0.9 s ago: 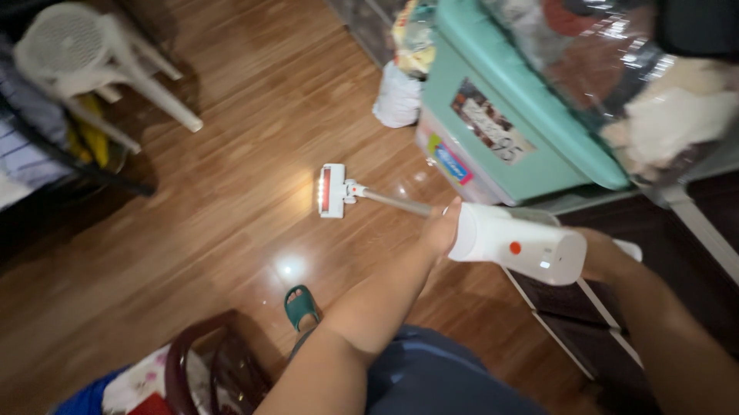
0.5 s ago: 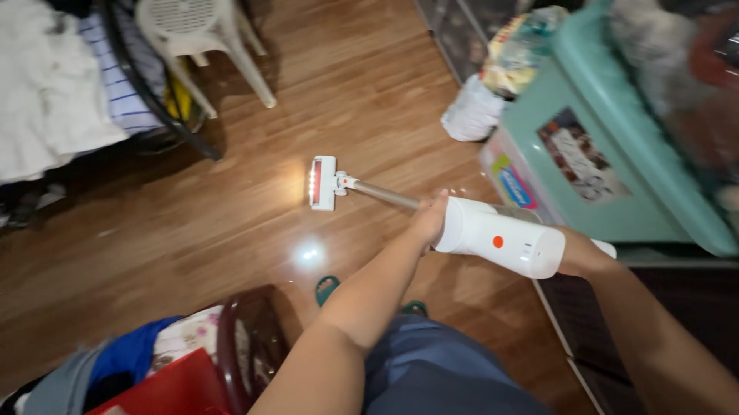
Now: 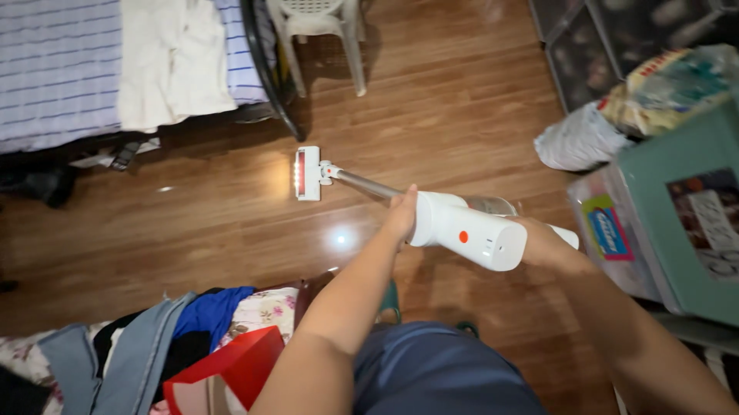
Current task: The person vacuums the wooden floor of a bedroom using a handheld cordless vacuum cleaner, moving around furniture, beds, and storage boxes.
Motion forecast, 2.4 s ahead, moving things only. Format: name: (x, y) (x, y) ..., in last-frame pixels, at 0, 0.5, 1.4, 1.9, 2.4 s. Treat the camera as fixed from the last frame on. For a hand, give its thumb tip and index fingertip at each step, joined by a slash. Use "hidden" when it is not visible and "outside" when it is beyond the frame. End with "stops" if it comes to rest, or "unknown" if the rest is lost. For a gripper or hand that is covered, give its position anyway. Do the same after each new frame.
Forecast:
white cordless stick vacuum cleaner: (445, 221) (428, 213) (644, 229) (565, 201) (602, 210)
left hand: (413, 187)/(414, 199) (394, 180)/(407, 191) (589, 190)/(589, 198) (519, 161)/(497, 148) (617, 235)/(646, 177)
right hand: (494, 241)/(486, 230) (477, 231)/(472, 222) (717, 251)/(699, 226) (618, 222)/(614, 188) (589, 213)/(592, 188)

